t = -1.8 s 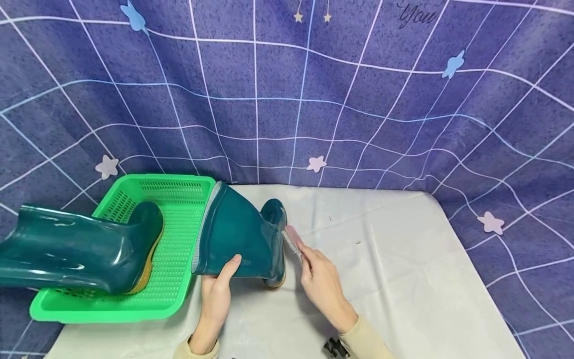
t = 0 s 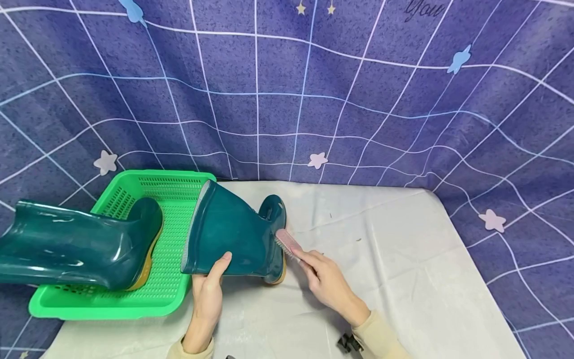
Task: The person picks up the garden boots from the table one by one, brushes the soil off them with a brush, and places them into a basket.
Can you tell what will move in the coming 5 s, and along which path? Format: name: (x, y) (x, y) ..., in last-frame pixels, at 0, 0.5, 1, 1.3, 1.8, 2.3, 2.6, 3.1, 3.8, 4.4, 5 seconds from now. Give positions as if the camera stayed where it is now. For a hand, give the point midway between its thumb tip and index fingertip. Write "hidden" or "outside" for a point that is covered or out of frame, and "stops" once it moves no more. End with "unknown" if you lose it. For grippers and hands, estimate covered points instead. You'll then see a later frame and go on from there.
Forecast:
pink scrub brush: (292, 246) (304, 248) (297, 222) (298, 225) (294, 217) (296, 215) (296, 217) (297, 214) (295, 214) (286, 218) (288, 214)
right hand: (298, 252) (303, 250) (295, 231) (295, 230) (293, 221) (293, 220) (292, 220) (292, 218) (291, 222) (288, 223) (286, 226)

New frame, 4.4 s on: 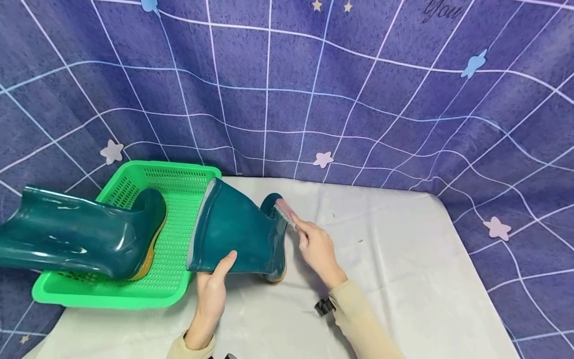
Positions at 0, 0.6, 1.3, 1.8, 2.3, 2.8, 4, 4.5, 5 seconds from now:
teal rubber garden boot: (242, 233) (241, 235) (242, 235) (247, 234) (254, 228) (267, 240) (269, 235) (274, 237) (275, 252)
pink scrub brush: (291, 216) (294, 212) (278, 242) (315, 246) (334, 250) (346, 248) (310, 260) (310, 266) (315, 258)
left hand: (224, 245) (223, 244) (220, 244) (231, 242) (230, 231) (221, 225) (252, 222) (271, 221) (264, 223)
right hand: (292, 221) (290, 223) (283, 253) (316, 255) (333, 257) (343, 257) (309, 268) (305, 275) (313, 265)

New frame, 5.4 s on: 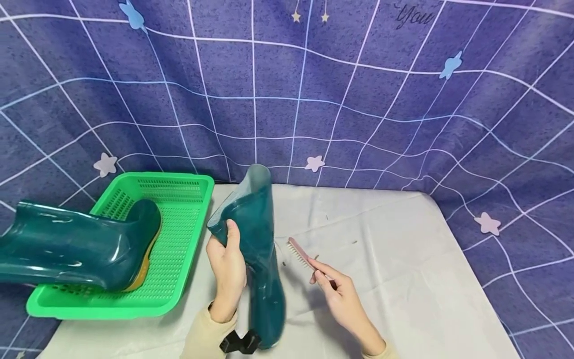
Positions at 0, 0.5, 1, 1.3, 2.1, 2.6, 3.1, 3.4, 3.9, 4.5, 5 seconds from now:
teal rubber garden boot: (256, 249) (254, 251) (242, 250) (238, 248) (246, 251) stops
pink scrub brush: (307, 259) (292, 260) (275, 263) (282, 246) (270, 232) (265, 237) (273, 233) (268, 235) (275, 232) (269, 238) (280, 243)
left hand: (231, 223) (226, 227) (206, 241) (207, 242) (219, 240) (218, 239) (222, 237) (222, 235) (220, 237) (217, 237) (212, 237)
right hand: (304, 267) (294, 268) (278, 270) (281, 256) (270, 246) (268, 247) (274, 245) (272, 247) (274, 244) (274, 248) (278, 252)

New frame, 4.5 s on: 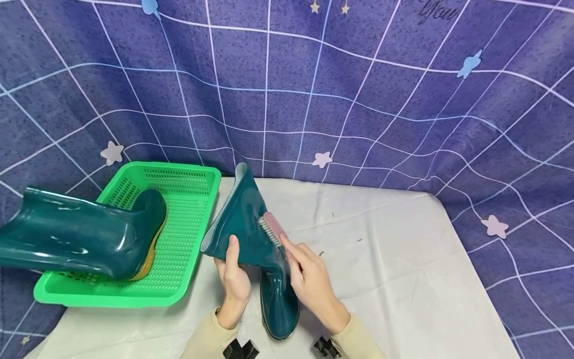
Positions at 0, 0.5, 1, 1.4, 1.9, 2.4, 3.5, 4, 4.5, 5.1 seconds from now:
teal rubber garden boot: (256, 246) (255, 246) (255, 246) (255, 247) (254, 245) (242, 244) (238, 246) (236, 244) (237, 243) (249, 260)
pink scrub brush: (277, 233) (288, 239) (295, 243) (298, 242) (290, 230) (282, 234) (278, 239) (304, 239) (311, 254) (323, 247)
left hand: (227, 231) (221, 230) (222, 230) (222, 231) (218, 232) (201, 236) (197, 236) (194, 234) (197, 232) (194, 229)
right hand: (282, 243) (286, 248) (291, 251) (292, 248) (288, 243) (282, 244) (278, 240) (301, 244) (313, 257) (324, 259)

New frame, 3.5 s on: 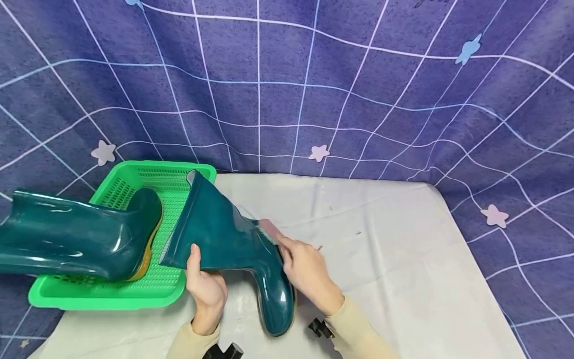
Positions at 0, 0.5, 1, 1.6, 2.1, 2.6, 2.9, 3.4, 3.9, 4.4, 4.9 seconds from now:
teal rubber garden boot: (233, 244) (231, 243) (232, 242) (245, 259) (248, 252) (260, 232) (268, 232) (261, 233) (270, 231) (288, 227) (271, 229)
pink scrub brush: (274, 235) (301, 234) (309, 250) (320, 243) (311, 249) (334, 241) (340, 240) (335, 244) (332, 243) (321, 263) (307, 259)
left hand: (190, 236) (188, 234) (190, 232) (187, 229) (207, 232) (215, 207) (226, 207) (231, 188) (268, 182) (270, 187) (281, 246)
right hand: (275, 237) (299, 240) (310, 253) (322, 255) (317, 261) (335, 251) (340, 250) (335, 253) (332, 253) (314, 266) (309, 272)

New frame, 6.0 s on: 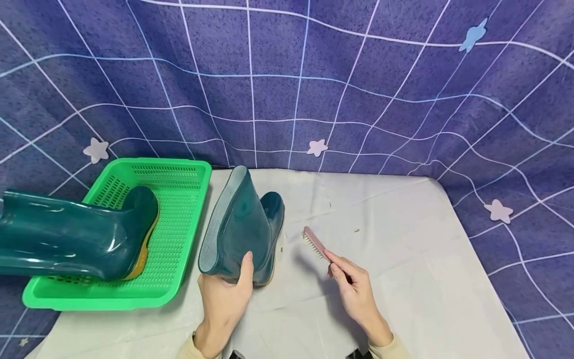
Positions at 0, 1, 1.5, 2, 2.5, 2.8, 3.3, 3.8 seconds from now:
teal rubber garden boot: (244, 228) (238, 227) (230, 225) (216, 226) (196, 224) (190, 224) (186, 227) (176, 233)
left hand: (236, 245) (220, 236) (213, 234) (196, 235) (180, 233) (170, 234) (162, 239) (146, 244)

